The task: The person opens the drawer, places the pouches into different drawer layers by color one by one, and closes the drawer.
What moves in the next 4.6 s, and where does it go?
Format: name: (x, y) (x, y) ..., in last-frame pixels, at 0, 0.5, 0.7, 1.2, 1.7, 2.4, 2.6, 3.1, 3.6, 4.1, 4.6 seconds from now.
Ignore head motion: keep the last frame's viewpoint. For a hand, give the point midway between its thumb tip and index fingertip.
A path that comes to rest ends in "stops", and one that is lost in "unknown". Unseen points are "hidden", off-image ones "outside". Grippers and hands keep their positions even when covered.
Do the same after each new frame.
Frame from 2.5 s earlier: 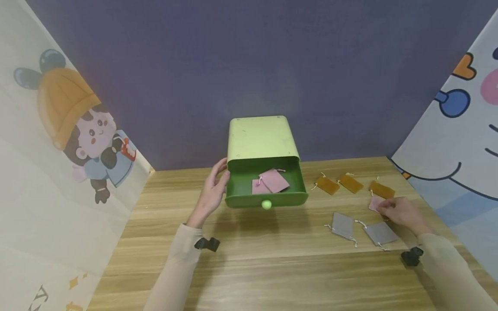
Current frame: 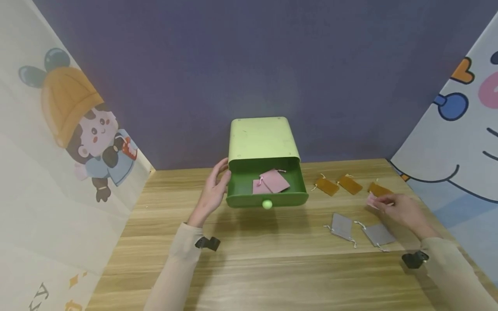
pink drawstring pouch: (373, 201) (373, 200) (371, 199) (368, 198) (365, 197) (362, 195) (361, 195) (357, 195) (353, 193) (348, 192) (344, 191)
right hand: (380, 203) (379, 202) (379, 202) (374, 200) (372, 200) (369, 201) (368, 201) (363, 200) (358, 199) (354, 198) (350, 196)

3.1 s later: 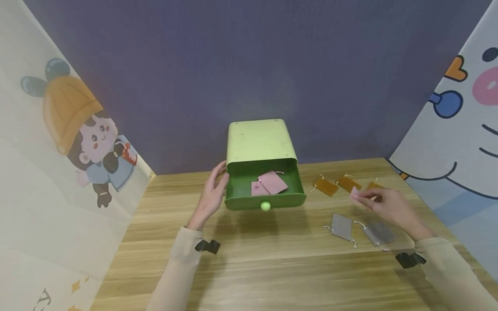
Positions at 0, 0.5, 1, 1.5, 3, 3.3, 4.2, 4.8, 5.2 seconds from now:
pink drawstring pouch: (356, 194) (351, 193) (346, 192) (342, 190) (331, 189) (330, 189) (326, 187) (321, 187) (317, 185)
right hand: (361, 199) (356, 199) (352, 197) (348, 196) (338, 196) (337, 197) (333, 194) (328, 194) (324, 193)

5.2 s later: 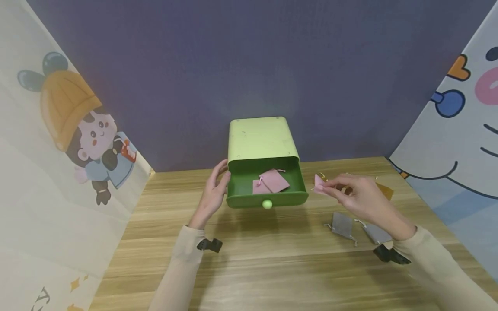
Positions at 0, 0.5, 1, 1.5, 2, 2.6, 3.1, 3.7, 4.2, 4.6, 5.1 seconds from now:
pink drawstring pouch: (320, 184) (313, 181) (309, 180) (305, 179) (298, 177) (288, 175) (279, 176) (274, 176) (269, 175) stops
right hand: (327, 192) (320, 190) (316, 188) (313, 186) (305, 184) (295, 183) (287, 184) (280, 184) (274, 183) (271, 181) (271, 179)

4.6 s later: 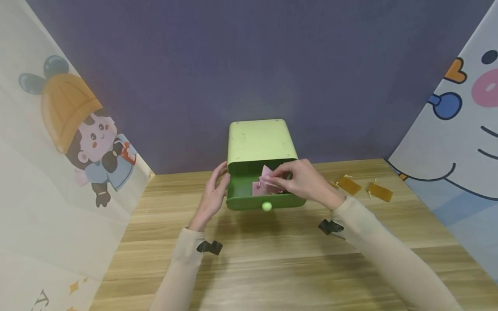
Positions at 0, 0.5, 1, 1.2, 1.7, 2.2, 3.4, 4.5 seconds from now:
right hand: (271, 183) (271, 180) (273, 180) (275, 180) (276, 181) (269, 202) (269, 214) (269, 210)

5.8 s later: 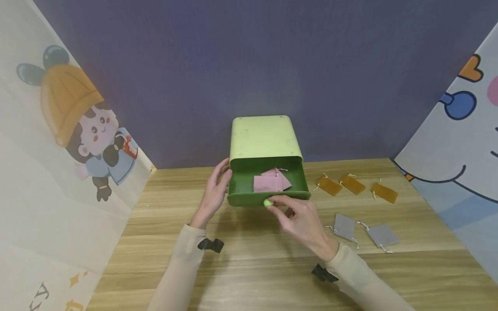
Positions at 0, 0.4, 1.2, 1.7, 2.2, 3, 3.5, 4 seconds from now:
right hand: (271, 208) (270, 208) (271, 206) (271, 204) (271, 204) (271, 202) stops

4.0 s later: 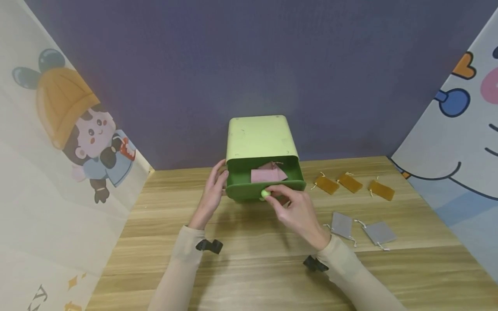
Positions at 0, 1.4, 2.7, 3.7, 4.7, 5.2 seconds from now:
green drawer with round knob: (266, 185) (265, 178) (264, 174) (264, 170) (263, 168) (263, 166)
right hand: (267, 197) (266, 188) (265, 178) (264, 174) (264, 171) (264, 169)

